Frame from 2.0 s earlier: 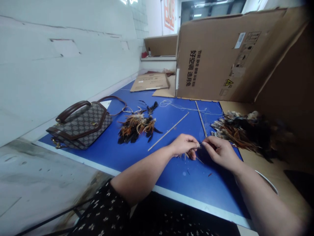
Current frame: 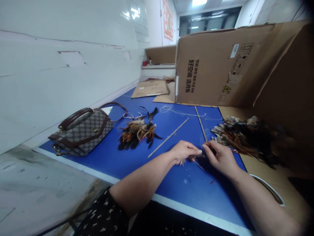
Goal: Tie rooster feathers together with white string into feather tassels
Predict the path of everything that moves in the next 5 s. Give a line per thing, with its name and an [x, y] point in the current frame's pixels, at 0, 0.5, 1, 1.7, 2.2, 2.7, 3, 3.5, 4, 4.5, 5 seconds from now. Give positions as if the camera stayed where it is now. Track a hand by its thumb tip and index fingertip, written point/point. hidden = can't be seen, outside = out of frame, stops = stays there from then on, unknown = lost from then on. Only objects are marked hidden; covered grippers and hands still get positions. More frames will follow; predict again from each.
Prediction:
small brown feather tassel: [193, 157] [196, 157] [195, 156] [193, 152] [195, 153] [195, 154] [196, 155] [195, 156] [192, 148] [193, 152] [195, 154]
left hand: [205, 152]/[200, 153] [206, 155]/[201, 153] [205, 153]/[199, 151] [201, 144]/[196, 145] [203, 148]/[195, 148] [205, 150]/[198, 150] [206, 153]/[199, 151] [206, 151]/[198, 150] [201, 145]/[196, 146] [201, 145]/[196, 146] [202, 148]/[197, 149]
right hand: [203, 147]/[203, 149] [203, 147]/[201, 150] [202, 149]/[201, 153] [200, 149]/[201, 153] [205, 147]/[205, 150] [205, 146]/[204, 149] [203, 148]/[202, 150] [203, 148]/[202, 151] [206, 145]/[204, 141] [202, 148]/[201, 149] [203, 149]/[198, 146]

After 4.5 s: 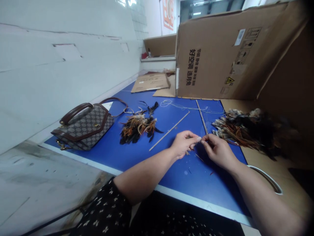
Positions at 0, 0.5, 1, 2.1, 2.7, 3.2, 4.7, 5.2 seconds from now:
small brown feather tassel: [193, 145] [195, 147] [194, 148] [194, 141] [193, 140] [192, 139] [194, 143] [190, 151]
left hand: [202, 138]/[196, 139] [203, 141]/[198, 142] [205, 143]/[198, 144] [202, 140]/[199, 142] [204, 140]/[200, 142] [204, 138]/[198, 140] [199, 140]/[196, 140] [205, 142]/[201, 143]
right hand: [202, 141]/[202, 142] [204, 142]/[199, 139] [206, 140]/[206, 144] [203, 140]/[203, 144] [204, 140]/[203, 141] [205, 139]/[205, 142] [206, 139]/[207, 138] [204, 141]/[204, 141]

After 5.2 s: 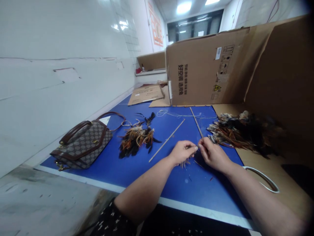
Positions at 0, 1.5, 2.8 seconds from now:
small brown feather tassel: [188, 157] [181, 142] [187, 150]
silver scissors: [255, 173] [233, 172] [202, 166]
white string: [201, 131] [199, 128] [196, 126]
left hand: [200, 148]/[197, 149] [183, 130]/[181, 131] [193, 139]/[193, 141]
right hand: [199, 146]/[200, 146] [227, 180]/[225, 180] [200, 160]/[195, 174]

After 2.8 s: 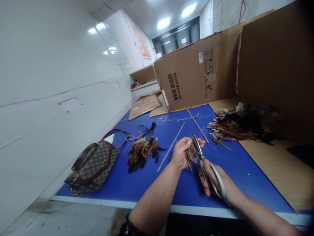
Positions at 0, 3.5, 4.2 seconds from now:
small brown feather tassel: [189, 153] [141, 144] hidden
silver scissors: [205, 165] [239, 171] [239, 171]
white string: [194, 128] [182, 119] [182, 119]
left hand: [193, 141]/[194, 142] [155, 139]/[155, 140] [217, 136]/[212, 139]
right hand: [203, 160]/[202, 175] [238, 122]/[234, 121] [254, 119]/[250, 116]

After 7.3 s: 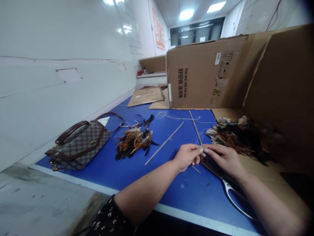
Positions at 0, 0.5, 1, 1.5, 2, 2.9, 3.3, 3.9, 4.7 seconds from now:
thin reddish-brown feather bunch: [202, 153] [201, 155] [200, 156] [199, 151] [180, 134] [201, 145] [203, 146] [206, 147] [186, 133]
dark feather tuft with pale base: hidden hidden hidden hidden [217, 145] [211, 146] [211, 148] [212, 151] [202, 148]
left hand: [205, 149]/[205, 152] [206, 150]/[206, 156] [205, 151]/[203, 156] [199, 142]/[202, 144] [175, 125]/[175, 126] [204, 142]/[204, 142] [209, 145]/[208, 146] [211, 145]/[211, 143] [184, 130]/[185, 129]
right hand: [206, 150]/[203, 147] [207, 152]/[200, 146] [206, 154]/[199, 147] [200, 156]/[202, 164] [217, 150]/[217, 146] [216, 144]/[215, 144] [213, 144]/[213, 146] [211, 148]/[210, 149] [227, 145]/[230, 135]

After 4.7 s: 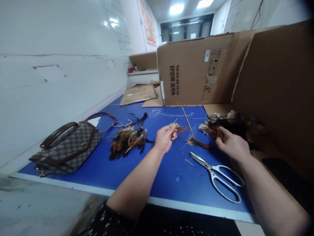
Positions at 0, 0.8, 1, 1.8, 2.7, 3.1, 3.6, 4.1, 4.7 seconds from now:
thin reddish-brown feather bunch: [180, 129] [177, 130] [177, 129] [184, 131] [181, 137] [181, 138] [176, 134] [180, 138] [183, 141]
dark feather tuft with pale base: [197, 143] [197, 143] [191, 143] [191, 135] hidden hidden hidden hidden hidden
left hand: [177, 126]/[178, 126] [175, 125]/[179, 124] [173, 123]/[176, 124] [185, 132]/[185, 128] [184, 131]/[186, 134] [184, 130]/[184, 135] [177, 126]/[178, 129] [182, 129]/[183, 133] [186, 134]/[187, 138]
right hand: [218, 138]/[219, 129] [183, 130]/[185, 133] [187, 137]/[188, 139] [188, 135]/[187, 140] [192, 133]/[188, 128] [189, 137]/[186, 128] [194, 142]/[196, 143] [197, 132]/[195, 128] [189, 138]/[184, 132]

